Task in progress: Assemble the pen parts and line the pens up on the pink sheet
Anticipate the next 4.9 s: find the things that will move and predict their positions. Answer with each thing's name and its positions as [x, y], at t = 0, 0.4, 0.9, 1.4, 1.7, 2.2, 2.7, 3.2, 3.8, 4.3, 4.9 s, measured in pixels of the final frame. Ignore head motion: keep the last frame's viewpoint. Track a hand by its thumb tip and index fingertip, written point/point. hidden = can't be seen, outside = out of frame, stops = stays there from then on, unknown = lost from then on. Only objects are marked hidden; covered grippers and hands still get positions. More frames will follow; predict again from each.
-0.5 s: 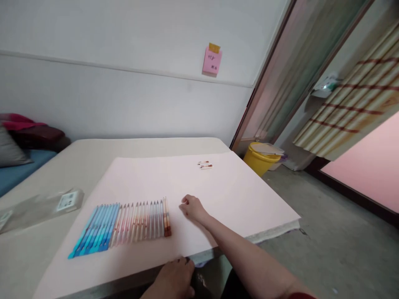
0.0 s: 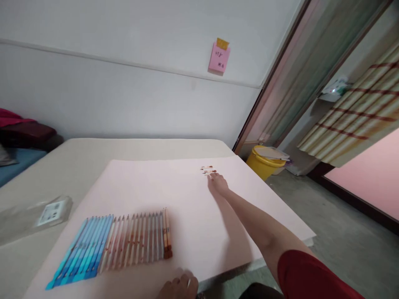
cream pen barrel: [206, 180] [203, 185] [199, 191] [186, 225] [186, 230] [186, 230] [178, 239] [174, 254] [148, 240] [139, 235] [140, 233]
white pen refill: [206, 178] [203, 182] [199, 189] [182, 225] [183, 231] [183, 231] [183, 231] [183, 231] [186, 225] [180, 222] [164, 245]
right hand: [211, 177]/[210, 177] [210, 175]/[208, 174] [204, 192]/[202, 191] [193, 222]/[191, 220] [204, 216]/[203, 218] [192, 226]/[192, 223] [186, 242]/[188, 247] [178, 250]/[181, 255] [200, 227]/[195, 225] [192, 230]/[191, 231] [184, 250]/[182, 257]

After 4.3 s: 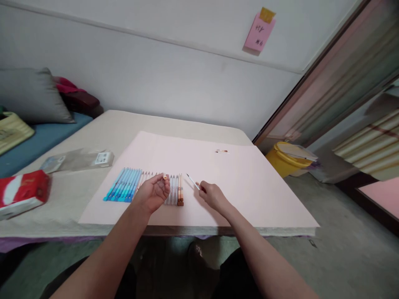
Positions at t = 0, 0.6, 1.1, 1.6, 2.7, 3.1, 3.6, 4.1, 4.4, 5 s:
cream pen barrel: [165, 179] [165, 178] [164, 175] [180, 186] [165, 180] [164, 178] [167, 178] [170, 177] [172, 177] [168, 177]
white pen refill: [193, 182] [182, 187] [183, 188] [188, 191] [177, 184] [176, 183] [178, 185] hidden hidden hidden
orange pen top with brown end: [198, 184] [198, 184] [198, 184] hidden [198, 186] [189, 190] [190, 192] [189, 192] [188, 190] [184, 191]
left hand: [164, 176]/[164, 176] [165, 177]/[165, 177] [167, 174]/[166, 176] [182, 185]/[181, 189] [168, 179]/[165, 181] [170, 178]/[165, 181] [175, 180]/[174, 183] [177, 180]/[176, 183] stops
right hand: [202, 190]/[201, 192] [195, 195]/[194, 199] [196, 195]/[196, 200] [191, 193]/[191, 196] [202, 187]/[201, 188] [193, 193]/[191, 194] [194, 194]/[192, 198] [192, 194]/[189, 196] [189, 194]/[189, 194] [185, 193]/[185, 199]

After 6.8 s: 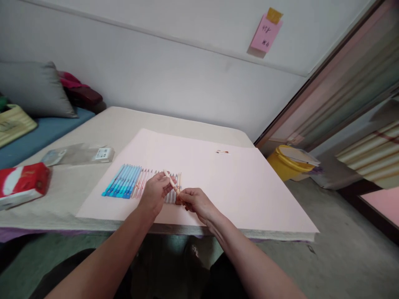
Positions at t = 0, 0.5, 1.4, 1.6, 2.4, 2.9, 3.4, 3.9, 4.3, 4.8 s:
cream pen barrel: [169, 178] [170, 178] [169, 179] [169, 180] [168, 175] [161, 174] [165, 174] [169, 177] [186, 180] [183, 183]
orange pen top with brown end: [178, 192] [178, 192] [178, 193] [178, 193] [180, 190] [176, 185] [177, 190] [178, 195] [192, 196] [184, 198]
left hand: [173, 177]/[171, 175] [172, 177]/[171, 173] [173, 177]/[170, 174] [174, 179]/[171, 177] [172, 175]/[169, 171] [164, 173]/[160, 171] [167, 173]/[166, 169] [175, 178]/[173, 174] [165, 174]/[163, 172] [166, 175]/[164, 172]
right hand: [178, 194]/[179, 201] [179, 194]/[180, 201] [178, 195]/[180, 202] [178, 194]/[180, 202] [184, 191]/[182, 198] [186, 194]/[182, 186] [181, 206]/[180, 194] [182, 207]/[179, 199] [192, 194]/[192, 191] [186, 196]/[185, 191]

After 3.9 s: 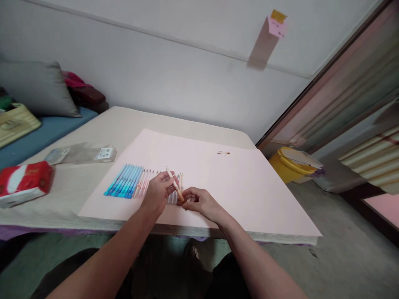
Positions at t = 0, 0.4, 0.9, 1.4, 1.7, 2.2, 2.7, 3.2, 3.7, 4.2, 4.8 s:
cream pen barrel: [171, 177] [188, 181] [184, 183] stops
orange pen top with brown end: [180, 195] [194, 197] [185, 199] stops
cream pen barrel: [223, 154] [223, 154] [223, 154] [223, 154] [223, 154] [223, 154] [223, 154] [223, 154] [221, 153] [219, 159] [188, 193]
white pen refill: hidden hidden hidden hidden hidden hidden hidden hidden hidden [220, 159] [192, 190]
left hand: [177, 178]/[175, 175] [167, 174]/[165, 172] [169, 175]/[166, 173] [169, 177]/[167, 174] [169, 176]/[167, 174] [170, 176]/[167, 174] [169, 175]/[167, 173] [173, 176]/[171, 174] [199, 198]/[197, 196] [202, 202]/[202, 201] [201, 220]/[202, 218]
right hand: [184, 208]/[182, 200] [194, 194]/[194, 191] [187, 197]/[187, 192] [188, 196]/[186, 191] [186, 196]/[186, 192] [186, 196]/[186, 192] [188, 193]/[187, 190] [222, 166]/[221, 168] [224, 156]/[224, 155] [222, 162]/[224, 166] [196, 192]/[199, 193]

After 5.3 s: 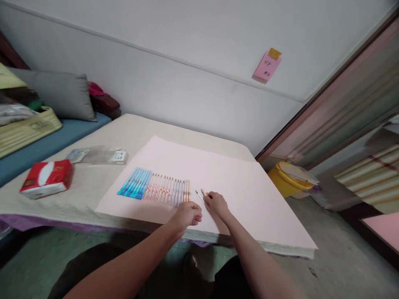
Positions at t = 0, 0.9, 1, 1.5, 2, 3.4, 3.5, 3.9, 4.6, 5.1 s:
cream pen barrel: [199, 200] [191, 193] [188, 191] [177, 183] [186, 188] [172, 181] stops
white pen refill: [199, 196] [201, 195] [200, 195] [189, 194] [192, 197] [184, 186] stops
orange pen top with brown end: [203, 194] [208, 192] [208, 192] [208, 192] [208, 192] [198, 192] [197, 195] stops
left hand: [203, 212]/[202, 211] [191, 189]/[190, 193] [187, 186]/[186, 189] [176, 182]/[176, 182] [186, 184]/[184, 187] [176, 181]/[175, 182] [176, 180]/[175, 182] [177, 179]/[174, 182] [182, 181]/[179, 183] [182, 180]/[179, 183]
right hand: [207, 197]/[207, 200] [205, 198]/[204, 201] [208, 201]/[207, 203] [198, 205]/[197, 207] [198, 204]/[198, 209] [200, 196]/[200, 198] [199, 197]/[198, 198] [201, 199]/[198, 201] [199, 198]/[196, 199] [198, 196]/[195, 200]

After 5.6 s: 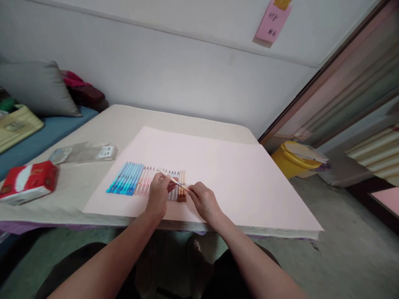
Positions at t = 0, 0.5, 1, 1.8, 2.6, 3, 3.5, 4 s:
cream pen barrel: [164, 174] [165, 174] [165, 174] [164, 176] [166, 176] [157, 174] [151, 169] [154, 170]
white pen refill: [175, 182] [175, 182] [174, 182] hidden hidden [172, 182] [166, 175] [169, 178]
orange pen top with brown end: [186, 189] [185, 189] [185, 190] [184, 190] [181, 190] [184, 191] [196, 187] [199, 191]
left hand: [172, 176]/[170, 178] [172, 176]/[171, 178] [172, 174]/[171, 177] [176, 178]/[175, 181] [174, 178]/[174, 180] [167, 175]/[165, 176] [161, 170]/[160, 170] [163, 171]/[162, 170]
right hand: [189, 190]/[187, 193] [189, 190]/[186, 193] [187, 192]/[184, 193] [187, 192]/[184, 194] [185, 191]/[183, 192] [187, 194]/[186, 194] [196, 188]/[195, 186] [198, 190]/[197, 187]

